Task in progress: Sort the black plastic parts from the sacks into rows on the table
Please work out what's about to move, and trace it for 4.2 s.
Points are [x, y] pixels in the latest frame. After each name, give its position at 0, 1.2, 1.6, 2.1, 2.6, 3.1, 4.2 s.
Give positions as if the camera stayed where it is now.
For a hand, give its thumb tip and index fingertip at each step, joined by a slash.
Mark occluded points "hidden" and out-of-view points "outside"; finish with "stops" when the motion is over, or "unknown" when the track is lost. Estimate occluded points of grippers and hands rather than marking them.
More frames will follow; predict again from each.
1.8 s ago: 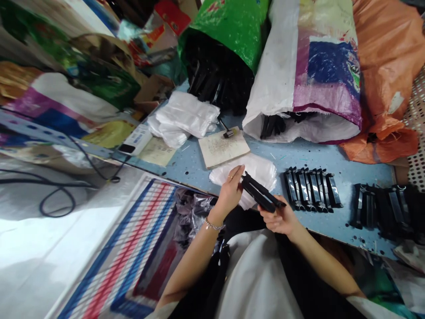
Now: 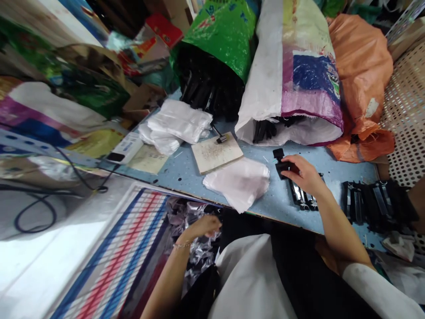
bunch of black plastic parts: [284, 166] [268, 180] [253, 180] hidden hidden hidden hidden
bunch of black plastic parts: [297, 188] [297, 188] [297, 188] [296, 186] [283, 170] [282, 162] [260, 188]
small clear plastic bag: hidden [241, 182] [253, 178] [204, 238] hidden hidden hidden
right hand: [282, 171]/[278, 162] [274, 185]/[265, 189] [259, 192]/[256, 194] [290, 181]/[295, 174] [286, 178]/[281, 178] [283, 173]/[286, 165] [268, 190]/[258, 194]

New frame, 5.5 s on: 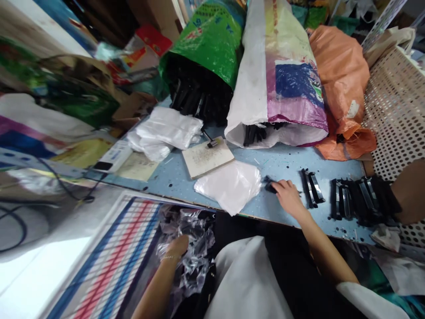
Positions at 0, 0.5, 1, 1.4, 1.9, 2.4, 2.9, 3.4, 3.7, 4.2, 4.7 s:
bunch of black plastic parts: [272, 186] [285, 188] [246, 197] [255, 185] [196, 246] hidden hidden hidden hidden hidden hidden
bunch of black plastic parts: [312, 188] [312, 188] [312, 188] [312, 188] [312, 188] [301, 186] [264, 189] [252, 200] [246, 184] hidden hidden
small clear plastic bag: hidden [237, 187] [236, 190] [248, 181] [198, 240] hidden hidden hidden hidden hidden hidden
small clear plastic bag: hidden hidden hidden hidden hidden hidden [237, 190] [237, 192] [250, 181] [192, 247] hidden
right hand: [283, 192]/[274, 185] [279, 201]/[286, 184] [260, 198]/[252, 205] [262, 188]/[254, 197] [292, 194]/[295, 182] [302, 197]/[304, 193] [274, 200]/[269, 200] [263, 200]/[251, 208] [254, 204]/[253, 202] [253, 169]/[252, 166] [254, 138]/[256, 143]

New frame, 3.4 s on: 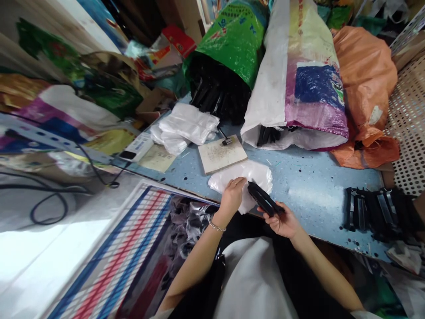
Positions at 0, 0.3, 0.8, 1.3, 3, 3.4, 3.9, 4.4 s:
bunch of black plastic parts: [265, 200] [262, 184] hidden hidden hidden hidden hidden hidden
black plastic part: hidden hidden hidden [269, 139] hidden [322, 213] stops
bunch of black plastic parts: hidden hidden hidden hidden [259, 143] [277, 174] [286, 184] [290, 203]
small clear plastic bag: [249, 191] [263, 181] [202, 239] hidden hidden hidden hidden hidden
left hand: [242, 188]/[251, 182] [262, 218]/[276, 203] [207, 251]/[207, 247] [230, 232]/[226, 235] [283, 180]/[286, 184] [279, 170]/[281, 166] [287, 174]/[289, 177] [289, 197]/[285, 183]
right hand: [274, 201]/[261, 208] [266, 205]/[265, 203] [266, 169]/[265, 166] [268, 139]/[270, 143] [258, 150]/[260, 151] [296, 175]/[291, 181] [286, 204]/[287, 200] [311, 140]/[312, 145]

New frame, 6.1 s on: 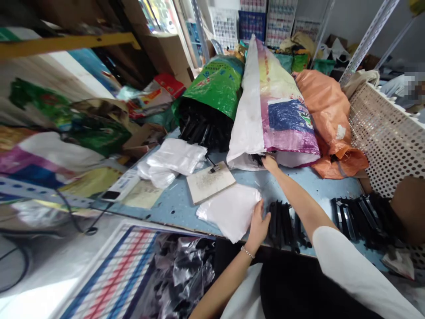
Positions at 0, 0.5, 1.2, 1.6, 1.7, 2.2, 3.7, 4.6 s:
bunch of black plastic parts: [258, 159] [271, 194] [258, 209] [270, 221] [277, 203] stops
bunch of black plastic parts: hidden hidden [252, 157] [252, 158] [254, 159] [272, 205] [262, 211] [263, 226]
left hand: [269, 213]/[264, 200] [278, 194]/[273, 188] [263, 204]/[260, 193] [269, 215]/[263, 202] [261, 210]/[257, 199] [273, 204]/[276, 206] [266, 214]/[258, 204] [267, 226]/[262, 204]
right hand: [263, 158]/[263, 158] [286, 196]/[285, 194] [268, 193]/[269, 199] [255, 156]/[254, 160] [259, 160]/[257, 166] [280, 199]/[280, 198] [263, 237]/[263, 225] [290, 203]/[288, 210]

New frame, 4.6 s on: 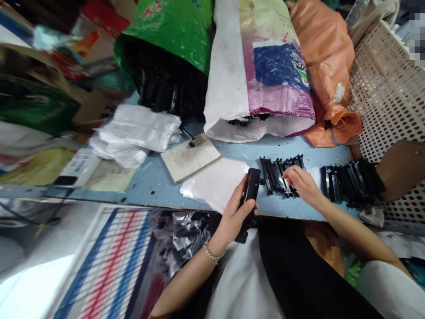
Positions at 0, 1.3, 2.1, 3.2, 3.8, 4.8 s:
bunch of black plastic parts: [249, 204] [256, 202] [242, 183] [237, 159] [228, 181] hidden
small clear plastic bag: hidden hidden hidden [220, 187] [230, 181] hidden
left hand: [255, 201]/[249, 178] [258, 194]/[252, 173] [240, 183]/[230, 170] [212, 192]/[222, 188] [229, 207]/[240, 191] [223, 218]/[223, 223]
right hand: [280, 176]/[278, 183] [264, 185]/[269, 185] [248, 205]/[246, 196] [242, 169]/[239, 171] [240, 187]/[236, 199] [267, 190]/[267, 172]

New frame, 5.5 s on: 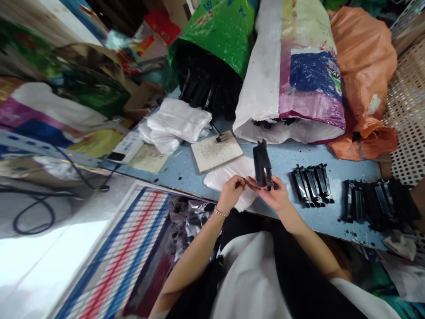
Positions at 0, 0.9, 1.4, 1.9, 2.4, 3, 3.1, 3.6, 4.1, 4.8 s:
bunch of black plastic parts: [313, 185] [313, 185] [313, 185] [313, 185] [313, 185] [313, 185] [313, 185] [313, 182] [289, 181] [270, 190]
bunch of black plastic parts: [301, 186] [301, 186] [301, 181] [282, 193] [282, 183] [264, 194] [262, 180] [208, 247] hidden hidden
bunch of black plastic parts: [263, 165] [253, 183] [197, 247] hidden hidden hidden hidden hidden hidden hidden
small clear plastic bag: [244, 187] [253, 182] [201, 243] hidden hidden hidden hidden hidden hidden hidden
small clear plastic bag: hidden hidden hidden hidden [245, 183] [250, 184] [260, 178] [208, 240] hidden hidden
left hand: [242, 185]/[244, 186] [252, 213]/[265, 200] [205, 248]/[211, 241] [230, 218]/[228, 223] [249, 181]/[245, 185] [246, 195]/[256, 184] [257, 213]/[272, 202] [211, 248]/[219, 239] [230, 217]/[229, 221] [245, 181]/[240, 180]
right hand: [269, 177]/[262, 175] [262, 191]/[260, 195] [296, 193]/[297, 184] [286, 191]/[281, 182] [285, 195]/[287, 182] [271, 194]/[263, 200] [268, 194]/[263, 191] [303, 189]/[305, 179] [295, 191]/[289, 184] [277, 198]/[270, 199]

